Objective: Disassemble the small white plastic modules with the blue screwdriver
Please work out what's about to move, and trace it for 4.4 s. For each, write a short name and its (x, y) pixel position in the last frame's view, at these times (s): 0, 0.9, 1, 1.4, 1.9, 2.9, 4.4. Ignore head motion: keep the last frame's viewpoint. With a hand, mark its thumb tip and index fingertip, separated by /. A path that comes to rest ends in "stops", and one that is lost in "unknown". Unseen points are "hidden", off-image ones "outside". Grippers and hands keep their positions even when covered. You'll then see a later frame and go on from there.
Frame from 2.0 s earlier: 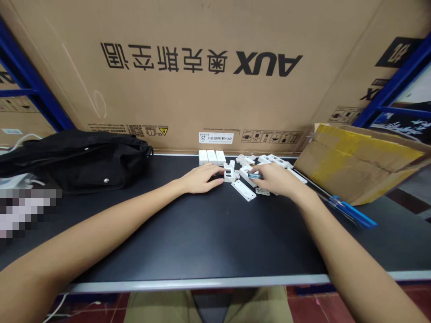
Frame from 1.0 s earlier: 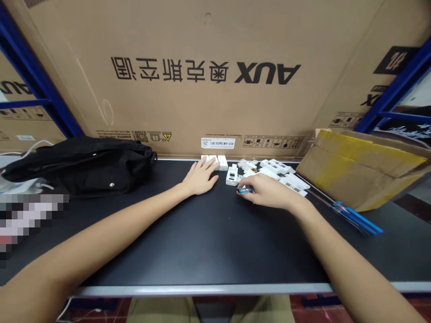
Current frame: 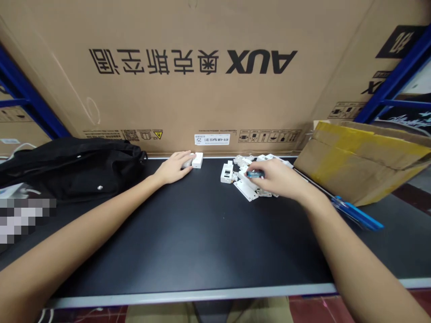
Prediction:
blue screwdriver: (255, 174) (274, 184) (275, 183) (272, 179) (253, 177) (235, 193) (244, 173)
white plastic module housing: hidden (181, 178) (181, 178) (186, 184) (205, 198) (203, 205) (215, 194)
left hand: (191, 167)/(196, 156) (186, 182)/(189, 178) (186, 182)/(189, 178) (189, 190)/(195, 179) (201, 205)/(208, 190) (200, 223)/(205, 197) (220, 201)/(218, 191)
right hand: (252, 178)/(248, 178) (272, 203)/(276, 198) (274, 201)/(276, 197) (269, 194)/(271, 192) (244, 184)/(249, 188) (229, 198)/(225, 198) (237, 171)/(233, 177)

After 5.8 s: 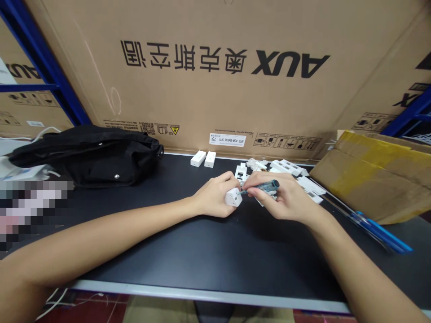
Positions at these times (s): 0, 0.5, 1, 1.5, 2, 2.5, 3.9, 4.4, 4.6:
blue screwdriver: (263, 188) (261, 190) (266, 182) (263, 185) (257, 189) (264, 185) (256, 187) (258, 188) (254, 192)
left hand: (234, 202)/(240, 194) (233, 200)/(236, 196) (240, 202)/(239, 194) (234, 201)/(237, 193) (232, 199)/(236, 192) (234, 202)/(238, 194) (233, 207)/(233, 202) stops
right hand: (249, 190)/(244, 191) (248, 195)/(242, 193) (254, 187)/(250, 186) (250, 189)/(247, 187) (246, 194)/(245, 195) (252, 192)/(246, 189) (248, 173)/(246, 188) (251, 174)/(245, 190) (251, 177)/(245, 192)

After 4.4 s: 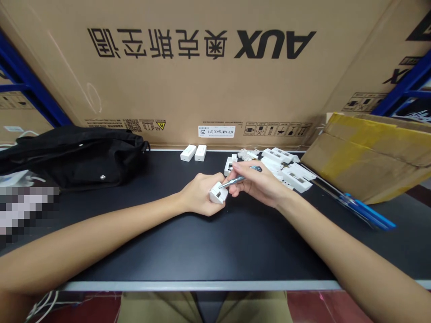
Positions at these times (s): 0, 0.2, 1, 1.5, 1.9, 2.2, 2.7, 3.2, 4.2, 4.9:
blue screwdriver: (241, 177) (237, 180) (241, 178) (270, 163) (267, 166) (267, 165) (265, 165) (263, 164) (263, 163) (269, 158)
white plastic module housing: (218, 193) (216, 193) (217, 193) (224, 183) (223, 183) (218, 185) (221, 183) (219, 180) (227, 178) (238, 181)
left hand: (220, 197)/(219, 193) (220, 198)/(219, 193) (223, 201)/(224, 189) (232, 195)/(221, 180) (233, 193)/(225, 180) (233, 191)/(222, 184) (233, 193)/(224, 180) (228, 191)/(221, 178) (228, 190)/(226, 186) (223, 190)/(226, 186)
right hand: (233, 163)/(229, 179) (233, 165)/(228, 181) (235, 158)/(232, 179) (282, 124)/(274, 156) (272, 129)/(267, 162) (273, 128)/(267, 161) (274, 127)/(267, 160) (267, 131)/(264, 160) (266, 132)/(264, 159) (273, 129)/(269, 153)

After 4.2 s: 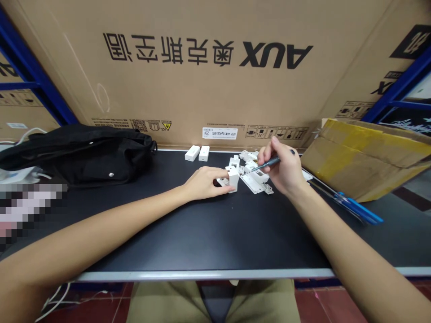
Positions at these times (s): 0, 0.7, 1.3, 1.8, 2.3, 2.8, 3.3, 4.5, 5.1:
blue screwdriver: (268, 163) (273, 159) (255, 178) (252, 179) (274, 163) (257, 169) (257, 176) (240, 180) (249, 176)
white plastic module housing: (233, 178) (244, 181) (240, 181) (240, 172) (253, 174) (246, 186) (238, 174) (231, 173) (230, 177)
flat white plastic back plate: (223, 182) (224, 186) (222, 183) (219, 179) (204, 183) stops
left hand: (234, 188)/(231, 185) (229, 189)/(232, 185) (222, 182)/(225, 180) (225, 177)/(226, 170) (246, 191)/(242, 172) (242, 187)/(230, 179) (231, 172)/(222, 170) (229, 169)/(224, 166) (231, 168)/(224, 167)
right hand: (272, 136)/(269, 160) (277, 133)/(273, 155) (248, 183)/(237, 174) (242, 178)/(235, 170) (250, 161)/(247, 155) (237, 167)/(233, 169) (237, 180)/(235, 169) (233, 177)/(236, 175) (227, 181)/(234, 179)

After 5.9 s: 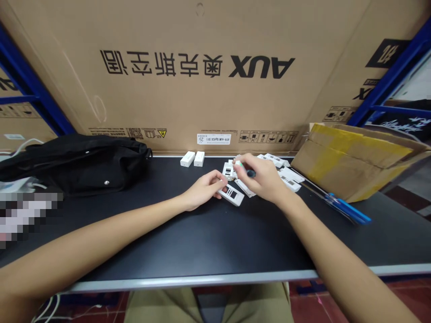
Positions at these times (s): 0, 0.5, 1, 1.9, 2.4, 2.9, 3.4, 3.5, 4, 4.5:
blue screwdriver: (251, 173) (246, 175) (240, 182) (245, 182) (246, 183) (251, 179) (258, 168) (257, 166) (250, 169) (249, 168)
white plastic module housing: (232, 195) (229, 206) stops
small white plastic insert: (238, 165) (235, 174) (231, 181) (233, 186) (233, 186) (231, 185) (227, 181) (226, 180) stops
left hand: (229, 181)/(224, 183) (229, 186)/(229, 183) (229, 186)/(224, 181) (227, 194)/(229, 192) (226, 194)/(226, 192) (225, 191)/(224, 184) (223, 185)/(222, 177) stops
right hand: (235, 169)/(236, 172) (229, 178)/(231, 179) (233, 183)/(229, 183) (239, 189)/(234, 187) (234, 191)/(232, 187) (234, 192)/(234, 184) (252, 154)/(241, 162) (250, 156)/(239, 162) (232, 177)/(234, 175) (230, 175)/(233, 173)

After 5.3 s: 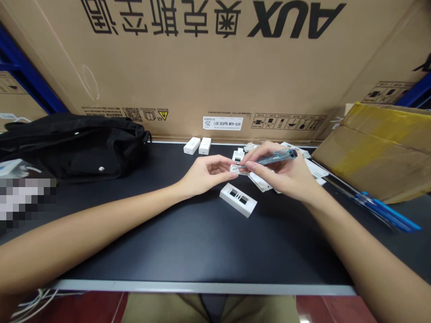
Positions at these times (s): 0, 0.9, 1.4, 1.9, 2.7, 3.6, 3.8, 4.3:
blue screwdriver: (273, 159) (272, 160) (270, 159) (301, 145) (252, 185) (250, 183) (245, 184) (249, 175)
small white plastic insert: (238, 169) (239, 173) (239, 173) (232, 174) (231, 177) (231, 179) (230, 181) (233, 182)
left hand: (238, 177)/(238, 166) (236, 177)/(239, 167) (235, 176)/(237, 167) (233, 170)/(234, 167) (233, 173)/(229, 168) (228, 176)/(230, 172) (229, 176)/(231, 172) (234, 178)/(232, 174)
right hand: (246, 166)/(247, 166) (245, 169)/(248, 168) (245, 165)/(245, 166) (269, 147)/(261, 156) (242, 174)/(238, 174) (250, 183)/(240, 180) (250, 183)/(242, 182) (243, 181)/(242, 180)

